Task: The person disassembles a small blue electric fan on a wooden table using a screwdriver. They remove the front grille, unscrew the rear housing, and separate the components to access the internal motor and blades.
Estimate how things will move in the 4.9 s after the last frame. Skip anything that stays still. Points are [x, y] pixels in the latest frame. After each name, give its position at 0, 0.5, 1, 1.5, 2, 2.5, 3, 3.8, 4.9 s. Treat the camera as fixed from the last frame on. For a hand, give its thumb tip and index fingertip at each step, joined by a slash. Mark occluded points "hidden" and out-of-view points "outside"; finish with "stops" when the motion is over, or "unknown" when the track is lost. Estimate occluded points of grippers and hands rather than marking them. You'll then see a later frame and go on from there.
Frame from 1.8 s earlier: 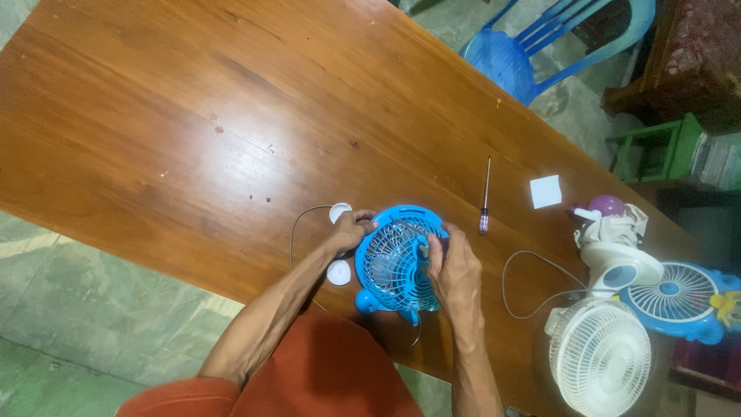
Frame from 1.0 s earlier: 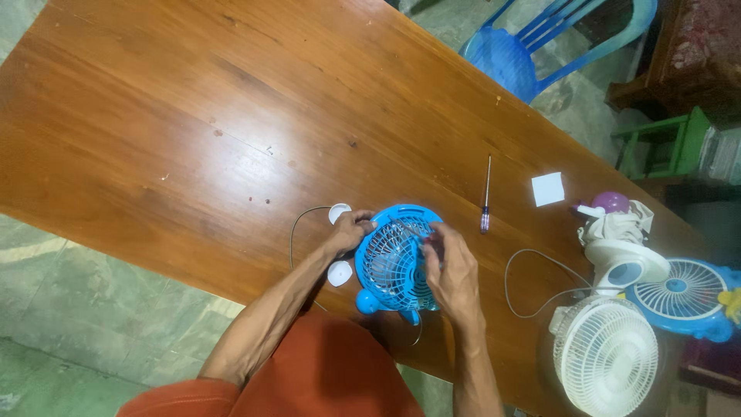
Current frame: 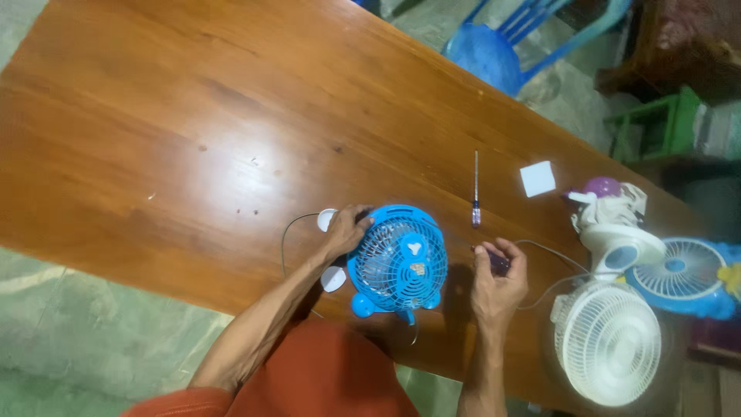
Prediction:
screwdriver with dark purple handle: [480, 254] [513, 230] [518, 212] [532, 206] [516, 235] [544, 288] [555, 294] [538, 298] [544, 294]
left hand: [370, 220]/[369, 207] [398, 207]/[398, 201] [397, 207]/[399, 201] [395, 208]/[397, 201] [394, 202]/[396, 195] [388, 232]/[367, 205] [357, 260]/[345, 247] [384, 308]/[367, 273] [364, 296]/[357, 268]
right hand: [482, 249]/[497, 240] [480, 242]/[491, 236] [463, 232]/[480, 227] [463, 233]/[475, 225] [498, 253]/[503, 249] [512, 287]/[515, 285] [486, 282]/[493, 278] [459, 289]/[465, 280] [419, 301]/[437, 280]

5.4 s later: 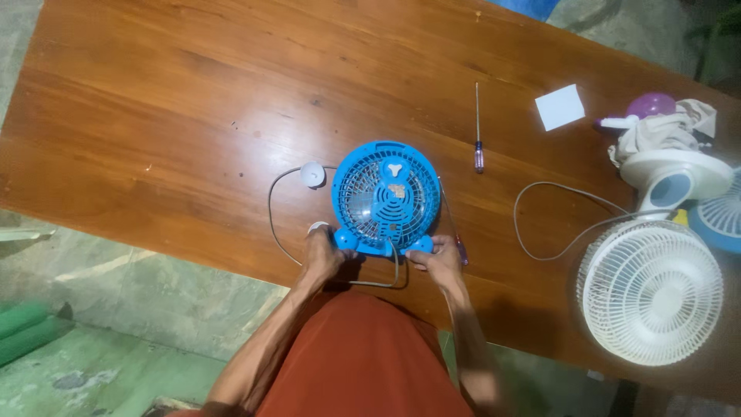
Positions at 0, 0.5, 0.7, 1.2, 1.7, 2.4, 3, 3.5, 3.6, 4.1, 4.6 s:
blue fan rear housing with blades: [387, 198] [385, 202] [386, 204] [383, 207] [390, 212] [402, 212] [406, 213] [420, 215] stops
blue fan front grille: hidden hidden hidden hidden hidden [362, 208] [371, 209] [386, 212] stops
left hand: [354, 253]/[336, 238] [353, 258]/[330, 235] [354, 262]/[334, 240] [337, 189]/[327, 191] [347, 192]/[342, 196] [355, 197]/[354, 192] [363, 203]/[365, 199] [376, 210]/[383, 206] stops
right hand: [409, 252]/[429, 238] [405, 257]/[426, 242] [407, 261]/[427, 247] [438, 209]/[429, 211] [443, 211]/[426, 216] [395, 223]/[449, 186] [378, 234]/[435, 177] [403, 238]/[456, 181] [406, 238]/[457, 179] [409, 238]/[447, 189] [416, 221]/[420, 213]

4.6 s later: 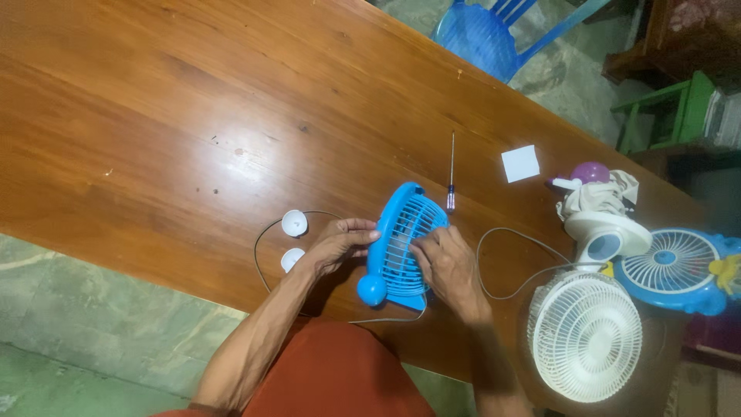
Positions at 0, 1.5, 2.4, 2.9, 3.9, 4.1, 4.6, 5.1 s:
blue fan rear housing with blades: [411, 246] [431, 241] [424, 238] [421, 235] [403, 220] [395, 220] [398, 213] [396, 208]
blue fan front grille: [381, 237] [345, 217] [326, 210] [304, 217] [281, 212] stops
left hand: [374, 234]/[376, 228] [294, 202]/[296, 198] [365, 250]/[368, 234] [348, 260]/[342, 238] [347, 221]/[349, 215] [342, 219]/[342, 210] [351, 226]/[345, 215] [341, 228]/[347, 225]
right hand: [412, 250]/[416, 243] [462, 260]/[466, 257] [462, 254]/[466, 253] [458, 250]/[463, 247] [448, 246]/[444, 242] [440, 246]/[434, 241] [432, 241]/[428, 231] [414, 264]/[411, 253]

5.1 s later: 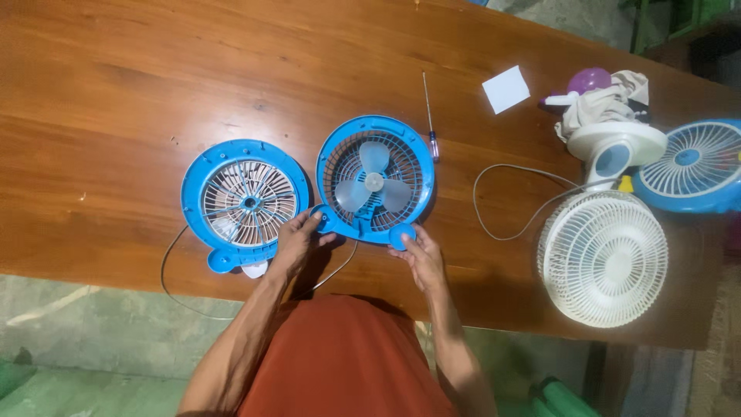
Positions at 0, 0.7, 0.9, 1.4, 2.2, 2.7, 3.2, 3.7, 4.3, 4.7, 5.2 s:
screwdriver with dark purple handle: hidden hidden hidden [456, 232] [423, 280] [421, 280] [424, 281] [425, 282] [433, 262] [448, 242] [431, 240]
left hand: [319, 213]/[328, 209] [308, 205]/[314, 201] [319, 218]/[321, 230] [375, 240]/[384, 238] [376, 238]/[386, 235] [376, 237]/[387, 235] [376, 236]/[386, 234] [377, 236]/[388, 233] [389, 244]/[395, 239] [385, 244]/[390, 241] [384, 245]/[389, 241]
right hand: [404, 235]/[402, 224] [421, 229]/[423, 221] [416, 231]/[422, 219] [451, 250]/[452, 243] [434, 291]/[433, 291] [433, 294]/[434, 292] [436, 296]/[435, 293] [436, 294]/[436, 292] [440, 274]/[439, 272] [447, 262]/[447, 258] [431, 254]/[431, 250]

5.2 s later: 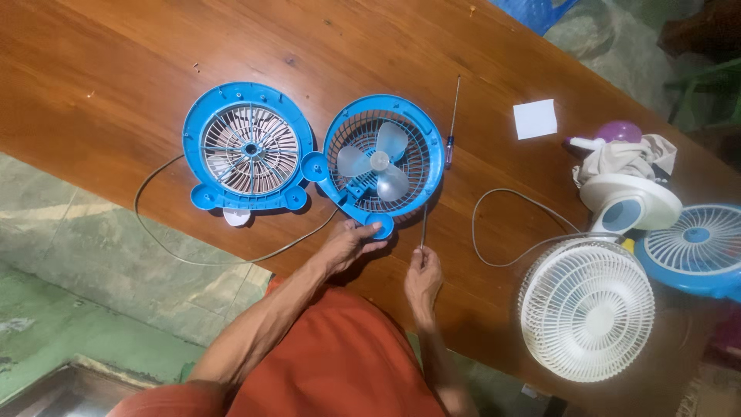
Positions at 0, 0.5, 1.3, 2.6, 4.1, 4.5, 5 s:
blue fan rear housing with blades: [382, 160] [381, 160] [382, 161] [386, 138] stops
screwdriver with dark purple handle: [423, 237] [399, 249] [396, 251] [398, 239] [380, 217] stops
left hand: [375, 223]/[381, 223] [367, 219]/[379, 219] [365, 219]/[378, 220] [379, 173]/[382, 192] [379, 164]/[376, 173] stops
right hand: [419, 249]/[420, 247] [396, 273]/[403, 252] [394, 271]/[400, 250] [408, 254]/[399, 254] [378, 232]/[369, 224] [379, 230]/[368, 222] [380, 232]/[367, 233]

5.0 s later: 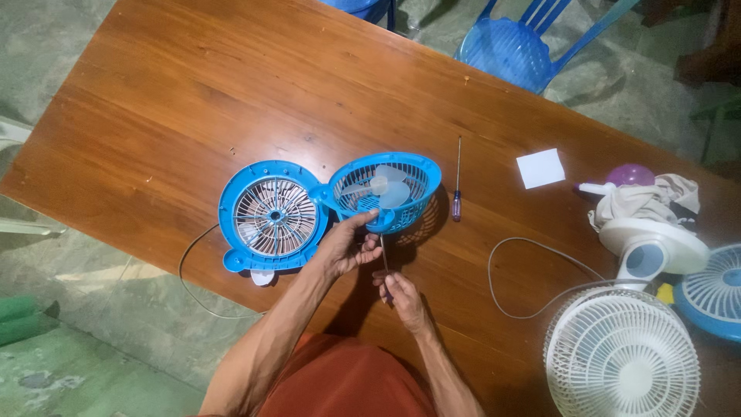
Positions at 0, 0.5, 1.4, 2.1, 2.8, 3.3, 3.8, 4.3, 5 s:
left hand: [374, 213]/[374, 223] [375, 214]/[376, 223] [375, 213]/[375, 221] [378, 217]/[379, 225] [380, 216]/[383, 224] [381, 215]/[384, 224] [382, 217]/[385, 225] [383, 219]/[385, 226] [385, 225]/[387, 232]
right hand: [388, 278]/[377, 280] [388, 279]/[379, 279] [393, 277]/[385, 277] [401, 276]/[386, 276] [391, 282]/[387, 277] [394, 281]/[393, 271] [399, 280]/[393, 269] [394, 278]/[385, 277] [387, 279]/[392, 273]

